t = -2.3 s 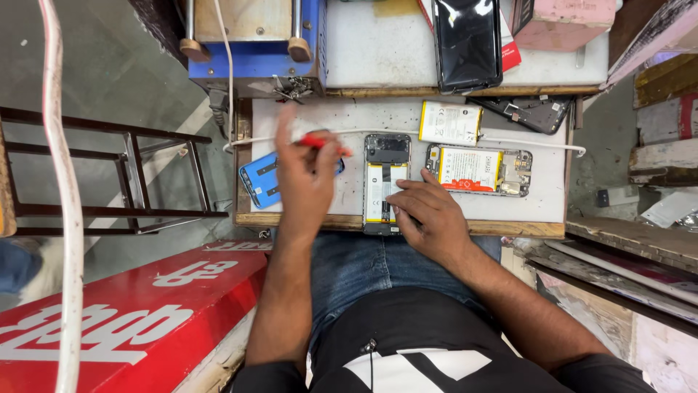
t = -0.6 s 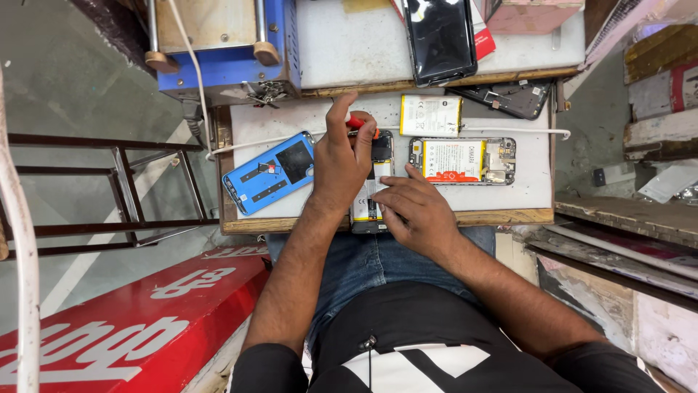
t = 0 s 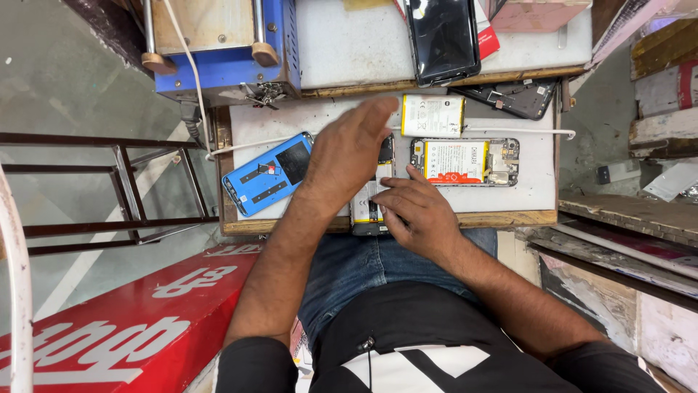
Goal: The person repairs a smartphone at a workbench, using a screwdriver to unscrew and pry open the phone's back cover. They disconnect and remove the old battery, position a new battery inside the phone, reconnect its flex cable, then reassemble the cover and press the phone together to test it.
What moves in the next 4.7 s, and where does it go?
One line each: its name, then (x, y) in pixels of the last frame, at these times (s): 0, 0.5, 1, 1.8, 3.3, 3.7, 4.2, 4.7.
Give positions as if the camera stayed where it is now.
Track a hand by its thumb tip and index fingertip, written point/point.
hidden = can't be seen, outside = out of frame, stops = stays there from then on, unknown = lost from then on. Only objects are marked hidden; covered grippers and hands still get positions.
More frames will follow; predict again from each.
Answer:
opened phone with yellow-edged battery and black screen: (373, 184) (372, 187) (369, 190) (372, 188) (369, 202) (370, 194) (368, 189) (368, 189)
left hand: (390, 130)/(391, 103) (394, 129)/(390, 93) (389, 126)/(370, 96) (388, 130)/(377, 94) (389, 134)/(418, 94) (400, 119)/(383, 86) (399, 123)/(379, 101) (402, 126)/(384, 98)

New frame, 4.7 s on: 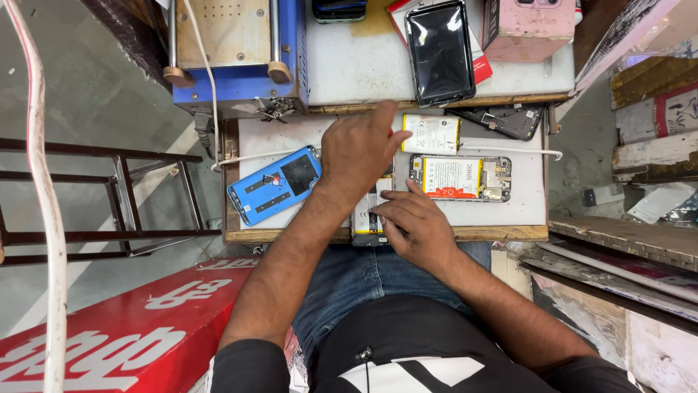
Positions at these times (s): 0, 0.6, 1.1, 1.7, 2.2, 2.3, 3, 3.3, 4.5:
red screwdriver: (392, 133) (372, 128) (237, 170) (281, 170) (344, 160) (341, 160) hidden hidden hidden
opened phone with yellow-edged battery and black screen: (371, 200) (367, 201) (346, 201) (335, 203) (344, 201) (344, 201) (348, 205) (350, 210) (352, 216)
left hand: (404, 140)/(388, 114) (392, 129)/(372, 101) (248, 170)/(243, 161) (293, 165)/(287, 160) (356, 165)/(335, 138) (357, 164)/(336, 138) (372, 166)/(358, 150) (366, 169)/(358, 148) (361, 166)/(355, 148)
right hand: (386, 220)/(377, 212) (386, 221)/(376, 212) (383, 178)/(370, 150) (378, 177)/(362, 152) (388, 172)/(376, 158) (389, 172)/(379, 160) (393, 170)/(382, 158) (387, 173)/(383, 160) (388, 175)/(379, 162)

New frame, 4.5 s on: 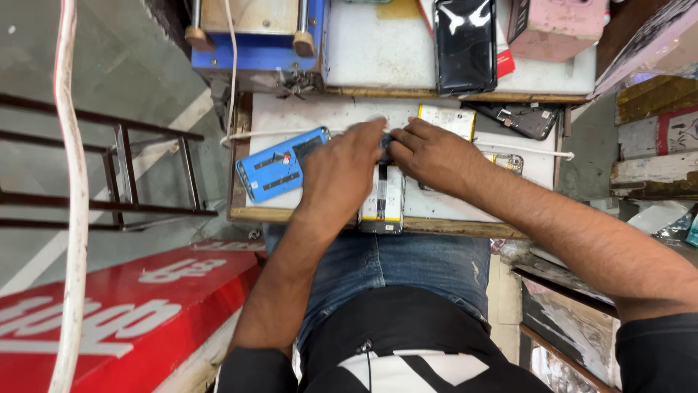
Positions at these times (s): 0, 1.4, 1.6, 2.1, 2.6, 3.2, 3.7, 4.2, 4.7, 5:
red screwdriver: hidden (369, 145) (342, 138) (252, 154) (238, 155) (216, 163) (248, 156) (312, 133) (327, 114) (327, 114)
opened phone with yellow-edged battery and black screen: (384, 187) (381, 188) (380, 188) (375, 194) (375, 194) (375, 194) (375, 194) (375, 194) (399, 186) (405, 187)
black plastic motherboard cover: (386, 147) (381, 145) (377, 150) (387, 118) (305, 160) (305, 165) (315, 158) stops
left hand: (380, 148)/(375, 128) (377, 153)/(372, 120) (358, 142)/(342, 110) (267, 152)/(205, 127) (251, 154)/(241, 139) (228, 161)/(225, 153) (251, 166)/(245, 152) (302, 146)/(308, 122) (390, 174)/(392, 165) (396, 169)/(393, 167)
right hand: (403, 161)/(394, 148) (402, 165)/(394, 152) (401, 164)/(382, 142) (405, 127)/(386, 97) (311, 152)/(301, 136) (302, 161)/(293, 151) (414, 185)/(406, 176) (419, 225)/(411, 215) stops

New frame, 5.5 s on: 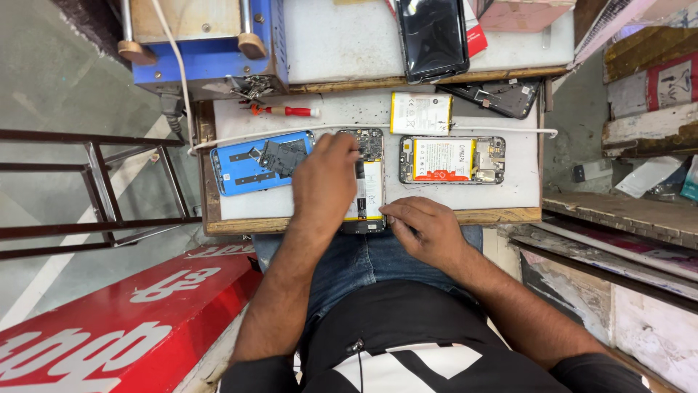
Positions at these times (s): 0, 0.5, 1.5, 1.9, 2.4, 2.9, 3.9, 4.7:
opened phone with yellow-edged battery and black screen: (365, 181) (365, 184) (345, 180) (336, 187) (272, 206) (329, 203) (275, 235) (249, 250)
opened phone with red-and-white battery: (452, 159) (452, 159) (452, 159) (452, 159) (452, 159) (452, 159) (452, 159) (414, 181)
left hand: (356, 152)/(353, 149) (361, 165)/(352, 158) (384, 227)/(363, 202) (372, 222)/(356, 196) (285, 235)/(281, 198) (352, 245)/(342, 212) (304, 280)/(228, 200) (298, 271)/(242, 187)
right hand: (392, 219)/(383, 210) (392, 219)/(382, 209) (392, 196)/(382, 170) (390, 198)/(386, 165) (313, 213)/(292, 182) (372, 169)/(363, 129) (440, 193)/(447, 153) (426, 206)/(422, 156)

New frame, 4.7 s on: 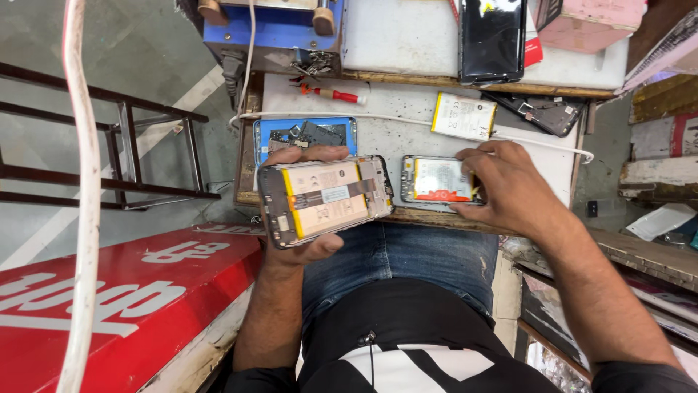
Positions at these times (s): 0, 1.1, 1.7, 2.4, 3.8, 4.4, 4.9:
opened phone with yellow-edged battery and black screen: (326, 199) (373, 178) (346, 178) (348, 177) (343, 176) stops
opened phone with red-and-white battery: (449, 181) (429, 179) (445, 182) (446, 174) stops
left hand: (340, 243)/(299, 152) (385, 212)/(388, 141) (441, 190)/(448, 162) (429, 189)/(449, 179) (429, 181)/(450, 171) (429, 188)/(448, 176) (425, 189)/(446, 174)
right hand: (457, 208)/(462, 157) (455, 171)/(449, 161) (459, 165)/(456, 155) (455, 214)/(455, 191) (461, 206)/(456, 184) stops

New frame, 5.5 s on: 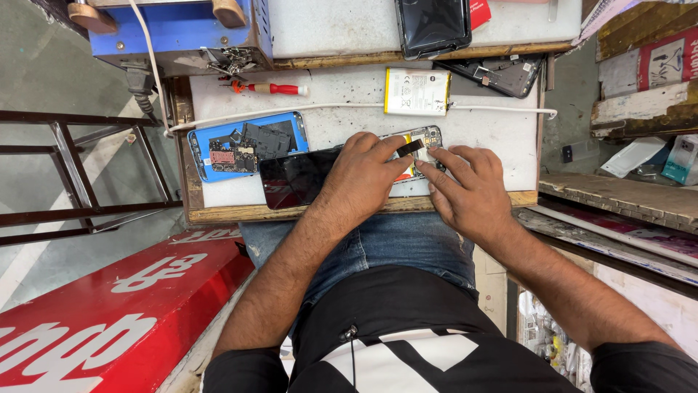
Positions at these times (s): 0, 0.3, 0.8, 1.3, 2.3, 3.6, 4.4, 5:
left hand: (391, 177)/(409, 160) (394, 175)/(410, 160) (398, 176)/(412, 161) (398, 176)/(412, 165) (395, 178)/(413, 165) (402, 162)/(412, 122) (398, 169)/(413, 150) (400, 173)/(410, 157)

